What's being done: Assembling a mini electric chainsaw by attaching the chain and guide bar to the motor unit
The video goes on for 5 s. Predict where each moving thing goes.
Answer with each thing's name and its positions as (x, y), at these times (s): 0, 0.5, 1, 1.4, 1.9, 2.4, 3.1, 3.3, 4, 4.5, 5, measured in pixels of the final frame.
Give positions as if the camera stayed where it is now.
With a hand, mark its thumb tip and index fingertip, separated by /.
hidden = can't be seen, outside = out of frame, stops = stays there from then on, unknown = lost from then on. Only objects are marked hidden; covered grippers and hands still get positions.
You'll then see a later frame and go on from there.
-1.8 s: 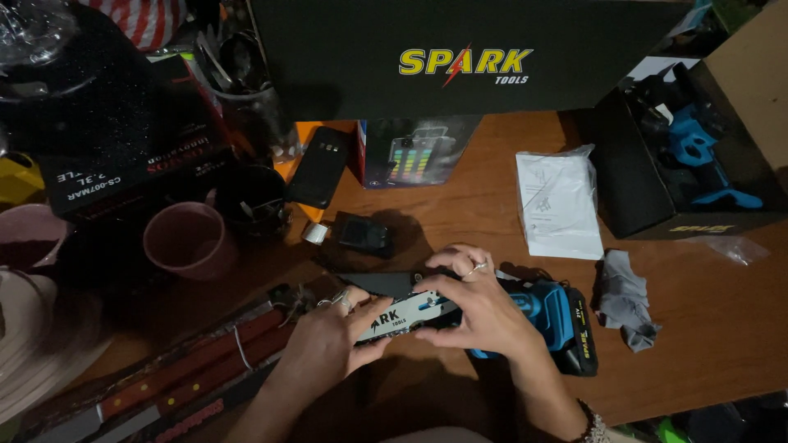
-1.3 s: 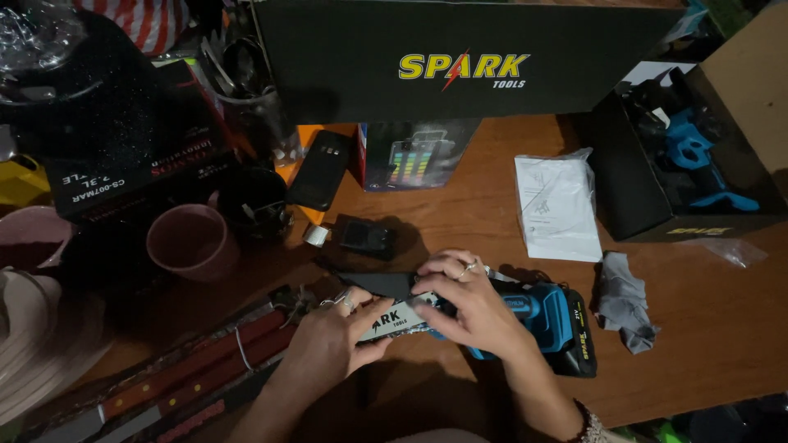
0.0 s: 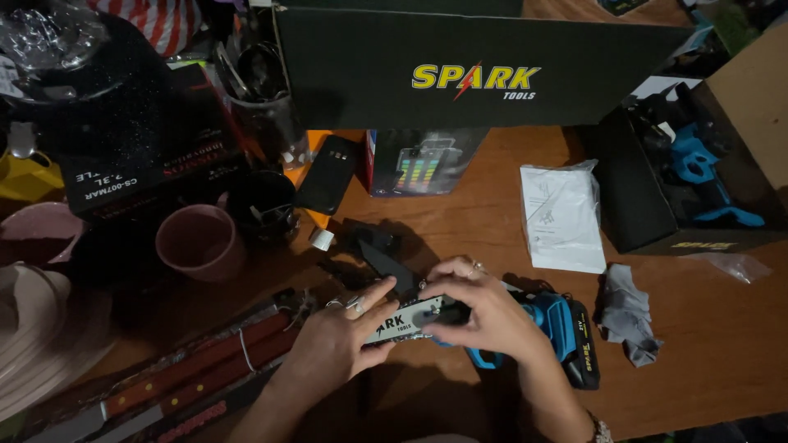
right hand: (425, 331)/(419, 300) (426, 340)/(410, 297) (432, 339)/(411, 297) (433, 340)/(412, 297) (418, 343)/(412, 295) (418, 336)/(416, 300) (442, 340)/(442, 300) (442, 337)/(443, 303) (440, 337)/(441, 333) (443, 344)/(447, 330) (452, 348)/(453, 336)

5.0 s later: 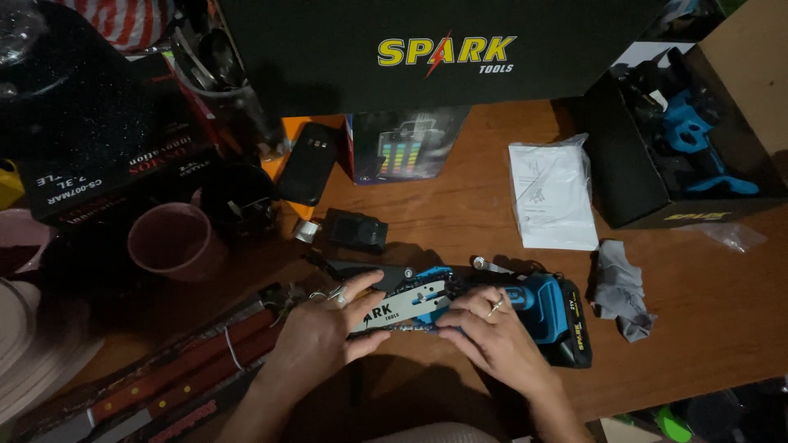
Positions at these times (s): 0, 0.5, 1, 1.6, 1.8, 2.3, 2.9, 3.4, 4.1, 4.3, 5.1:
left hand: (386, 333)/(378, 296) (386, 334)/(378, 298) (385, 334)/(378, 298) (387, 334)/(379, 297) (388, 335)/(378, 299) (377, 340)/(374, 298) (358, 343)/(345, 302) (339, 353)/(330, 301) (343, 346)/(356, 325) stops
right hand: (440, 334)/(441, 322) (464, 319)/(459, 307) (468, 311)/(465, 295) (468, 277)/(469, 283) (467, 276)/(470, 281) (474, 277)/(472, 278) (471, 276)/(471, 279) (472, 277)/(471, 283) (477, 276)/(479, 284) (478, 278)/(479, 273) (472, 293)/(451, 278)

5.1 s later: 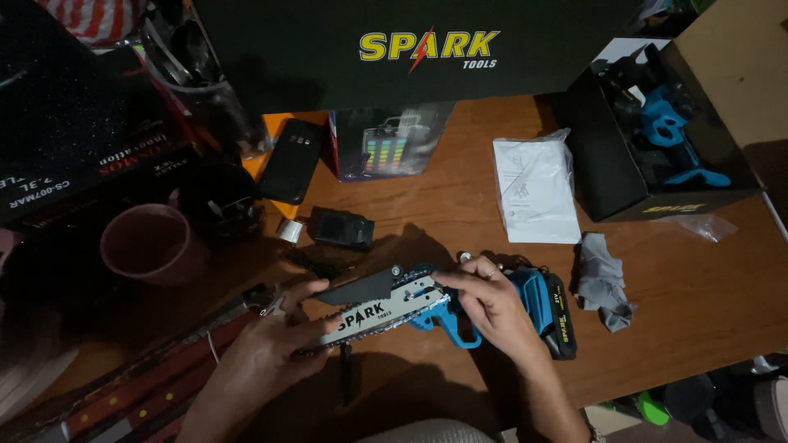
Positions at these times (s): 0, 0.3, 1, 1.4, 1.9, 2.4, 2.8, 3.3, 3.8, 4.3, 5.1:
left hand: (328, 353)/(340, 324) (325, 353)/(336, 325) (331, 354)/(338, 325) (322, 357)/(333, 327) (316, 360)/(333, 326) (318, 357)/(336, 324) (320, 357)/(335, 325) (320, 357)/(334, 326) (332, 352)/(327, 309) (342, 350)/(328, 303) (338, 344)/(333, 311)
right hand: (457, 291)/(436, 276) (457, 288)/(439, 273) (449, 288)/(439, 271) (435, 302)/(430, 279) (434, 302)/(432, 273) (444, 301)/(437, 276) (432, 306)/(431, 275) (428, 311)/(428, 273) (428, 308)/(424, 274) (430, 307)/(422, 276) (449, 276)/(442, 266)

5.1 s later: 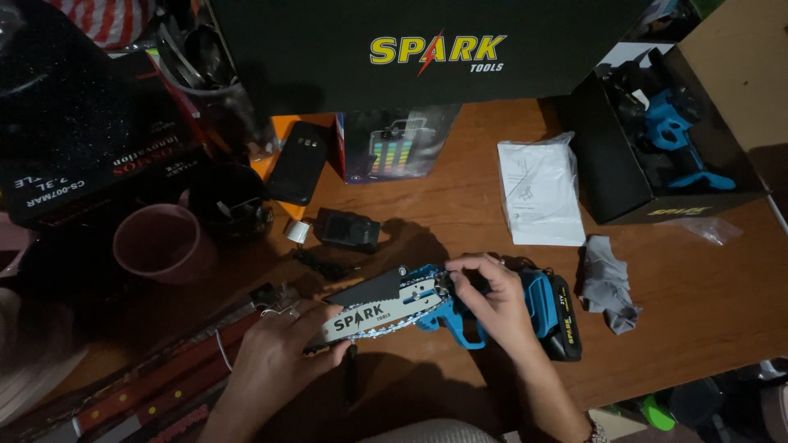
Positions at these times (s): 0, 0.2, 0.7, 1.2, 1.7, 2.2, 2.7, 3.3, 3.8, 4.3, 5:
left hand: (344, 343)/(339, 310) (345, 342)/(337, 308) (346, 346)/(338, 308) (347, 347)/(339, 308) (348, 346)/(344, 310) (349, 353)/(338, 314) (356, 356)/(338, 322) (350, 358)/(337, 320) (348, 355)/(337, 315) (344, 340)/(346, 299) (342, 352)/(340, 303)
right hand: (454, 277)/(447, 267) (453, 274)/(445, 266) (449, 279)/(433, 274) (425, 286)/(418, 267) (390, 302)/(380, 275) (378, 283)/(391, 260) (382, 283)/(378, 284) (408, 278)/(375, 280) (409, 274)/(379, 283) (415, 290)/(399, 295) (442, 289)/(441, 286)

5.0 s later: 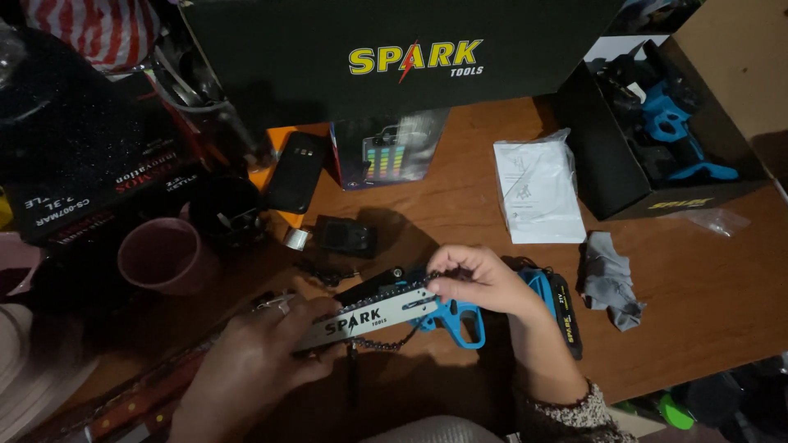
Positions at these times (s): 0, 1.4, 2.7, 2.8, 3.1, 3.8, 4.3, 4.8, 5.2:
silver SPARK guide bar with saw chain: (363, 319) (385, 309) (428, 259) (428, 259) (431, 253) (441, 243) (451, 234) (437, 238) (406, 271)
left hand: (336, 354)/(332, 306) (361, 328)/(360, 223) (399, 306)/(401, 281) (398, 305)/(399, 278) (401, 306)/(399, 275) (402, 308)/(404, 287) (402, 308)/(403, 272) (403, 308)/(406, 299) (412, 336)/(406, 272)
right hand: (432, 289)/(431, 286) (417, 311)/(406, 295) (428, 287)/(428, 267) (428, 286)/(429, 269) (431, 281)/(434, 265) (438, 273)/(442, 260) (446, 266)/(456, 248) (440, 270)/(445, 249) (426, 294)/(425, 265)

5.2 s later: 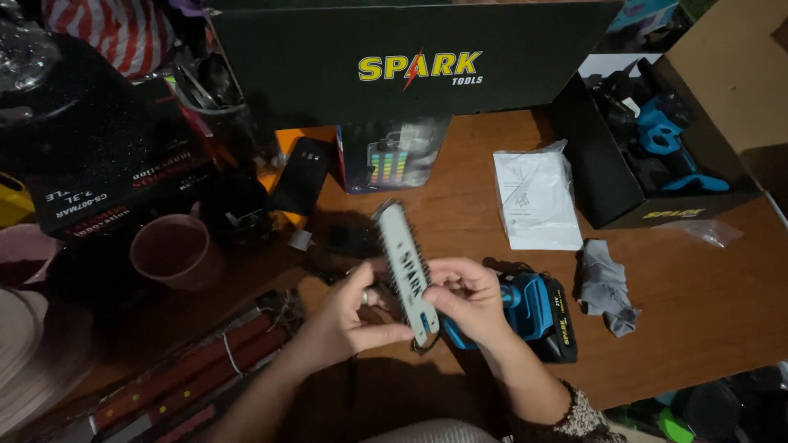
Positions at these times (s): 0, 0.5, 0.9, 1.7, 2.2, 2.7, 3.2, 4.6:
silver SPARK guide bar with saw chain: (408, 272) (390, 307) (401, 295) (396, 307) (392, 327) (324, 312) (328, 304) (335, 309)
left hand: (413, 335)/(408, 272) (411, 358)/(424, 299) (406, 376)/(419, 270) (390, 331)/(366, 283) (389, 359)/(398, 306) (325, 337)/(330, 282) (327, 330)/(331, 262) (351, 343)/(344, 277)
right hand: (427, 295)/(426, 267) (419, 314)/(435, 274) (423, 307)/(447, 274) (413, 322)/(439, 280) (417, 337)/(418, 285) (404, 345)/(388, 313) (406, 335)/(401, 324) (382, 355)/(392, 278)

